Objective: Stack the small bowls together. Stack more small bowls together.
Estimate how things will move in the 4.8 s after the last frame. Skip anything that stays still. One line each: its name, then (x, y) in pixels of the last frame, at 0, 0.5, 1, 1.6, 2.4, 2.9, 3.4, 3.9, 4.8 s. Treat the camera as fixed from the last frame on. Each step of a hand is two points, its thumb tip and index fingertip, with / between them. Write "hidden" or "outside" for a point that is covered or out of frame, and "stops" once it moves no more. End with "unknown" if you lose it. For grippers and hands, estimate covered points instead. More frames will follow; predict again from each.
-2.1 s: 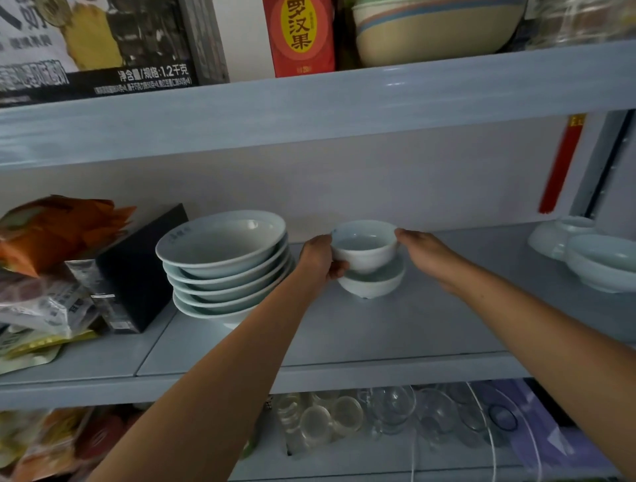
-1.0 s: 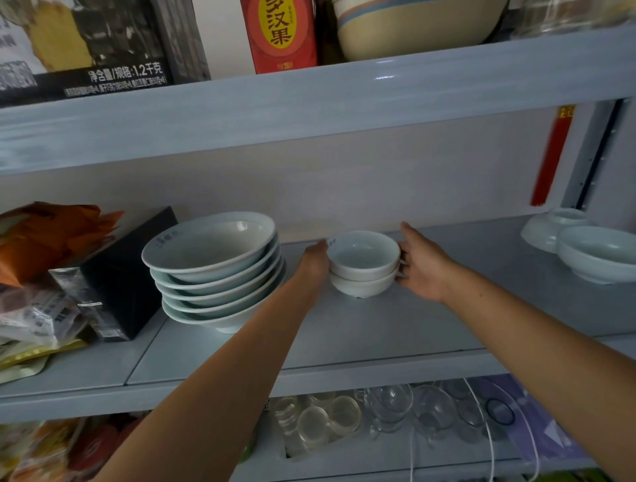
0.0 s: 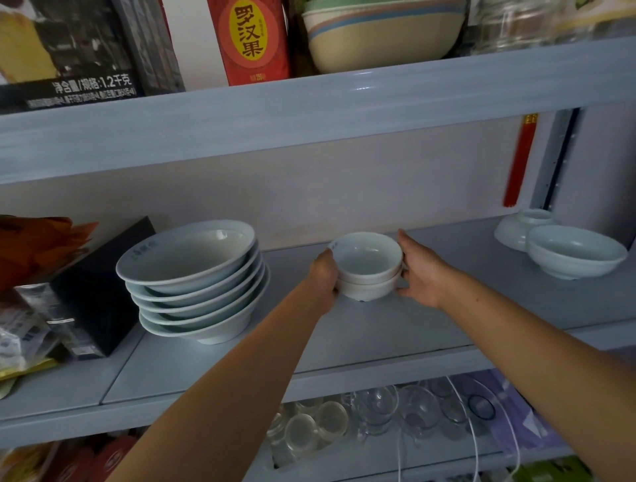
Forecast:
small pale ceramic bowl: (574, 251) (574, 251) (574, 251) (582, 249) (530, 212) (381, 215) (361, 239) (364, 246) (365, 247)
left hand: (338, 250)/(351, 250) (330, 238)/(326, 237) (476, 219)/(482, 228) (555, 238)/(544, 240) (532, 210)/(491, 205) (400, 225)/(341, 182) (377, 259)/(327, 212) (372, 280)/(319, 221) (365, 283)/(317, 222)
right hand: (395, 232)/(378, 245) (403, 223)/(399, 236) (544, 200)/(536, 211) outside/(630, 249) (567, 211)/(555, 213) (412, 198)/(401, 210) (387, 210)/(382, 220) (368, 243)/(390, 209) (377, 278)/(395, 218)

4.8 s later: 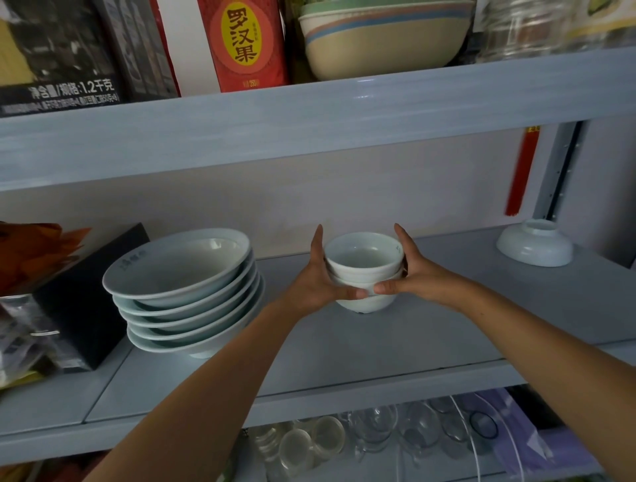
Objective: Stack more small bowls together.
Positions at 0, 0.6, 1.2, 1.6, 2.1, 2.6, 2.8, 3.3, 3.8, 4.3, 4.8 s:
small pale ceramic bowl: (536, 244) (536, 244) (536, 244) (536, 244) (535, 241) (531, 243) (510, 254) (477, 275) (491, 281) (508, 234) (423, 198)
left hand: (363, 297)/(315, 231) (356, 294)/(312, 237) (375, 189)/(379, 197) (487, 199)/(482, 217) (487, 220)/(498, 236) (482, 238)/(492, 250) (490, 247)/(496, 257) (460, 256)/(429, 272) (498, 263)/(459, 268) (498, 257)/(477, 207) (436, 217)/(370, 173)
right hand: (375, 291)/(394, 229) (376, 284)/(397, 227) (413, 225)/(432, 180) (508, 230)/(537, 197) (530, 223)/(560, 210) (518, 253)/(543, 220) (501, 264)/(534, 217) (501, 248)/(502, 272) (509, 266)/(516, 279) (553, 223)/(528, 226) (445, 214)/(470, 168)

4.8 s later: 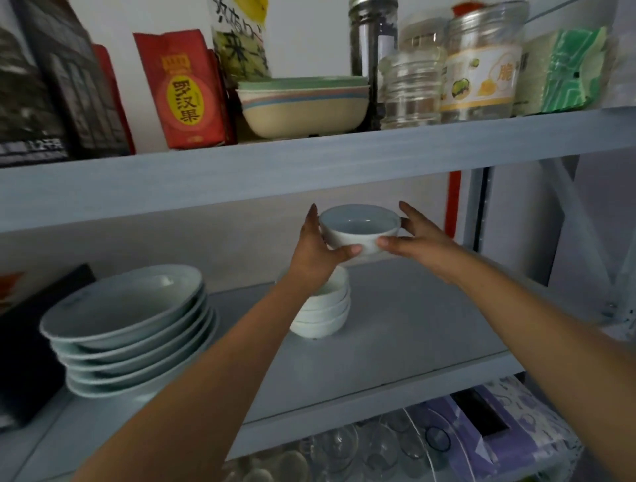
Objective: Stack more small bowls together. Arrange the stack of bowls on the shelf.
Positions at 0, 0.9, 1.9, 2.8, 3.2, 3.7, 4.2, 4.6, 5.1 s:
small pale ceramic bowl: (360, 230) (309, 272) (286, 282) stops
stack of large flared bowls: (129, 330) (129, 330) (129, 330) (172, 318) (183, 308) (192, 286) (188, 281) (188, 281) (182, 282)
left hand: (369, 246)/(315, 208) (312, 295)/(276, 260) (258, 281)/(229, 246) (108, 391)/(108, 344) (140, 361)/(137, 321) (160, 318)/(162, 290) (168, 313)/(169, 288) (174, 308)/(164, 295) (265, 305)/(250, 295)
right hand: (377, 243)/(398, 203) (324, 289)/(325, 263) (242, 262)/(262, 221) (136, 380)/(193, 309) (160, 358)/(192, 306) (192, 320)/(215, 288) (189, 312)/(212, 284) (189, 310)/(217, 283) (224, 278)/(242, 244)

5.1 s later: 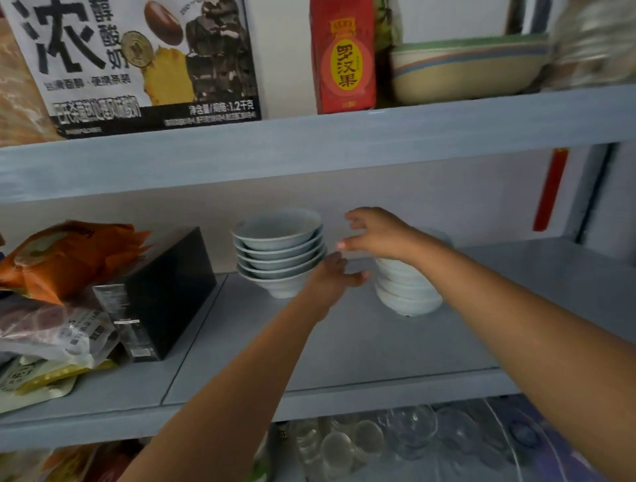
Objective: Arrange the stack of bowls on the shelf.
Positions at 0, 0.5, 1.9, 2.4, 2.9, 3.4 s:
small pale ceramic bowl: (409, 303) (421, 304) (387, 263) (387, 261) (382, 265) (382, 265)
small pale ceramic bowl: (407, 290) (420, 291) (386, 252) (386, 250) (382, 253) (382, 253)
small pale ceramic bowl: (405, 276) (421, 277) (386, 242) stops
small pale ceramic bowl: (409, 257) (418, 252) (387, 224) (386, 221) stops
left hand: (366, 278)/(345, 268) (418, 287)/(396, 257) (379, 264)/(367, 262) (383, 254)/(374, 260) (275, 299)/(278, 287) (270, 298)/(264, 284)
right hand: (335, 247)/(346, 217) (446, 263)/(471, 238) (404, 274)/(402, 272) (397, 266)/(394, 259) (319, 272)/(321, 263) (313, 272)/(309, 261)

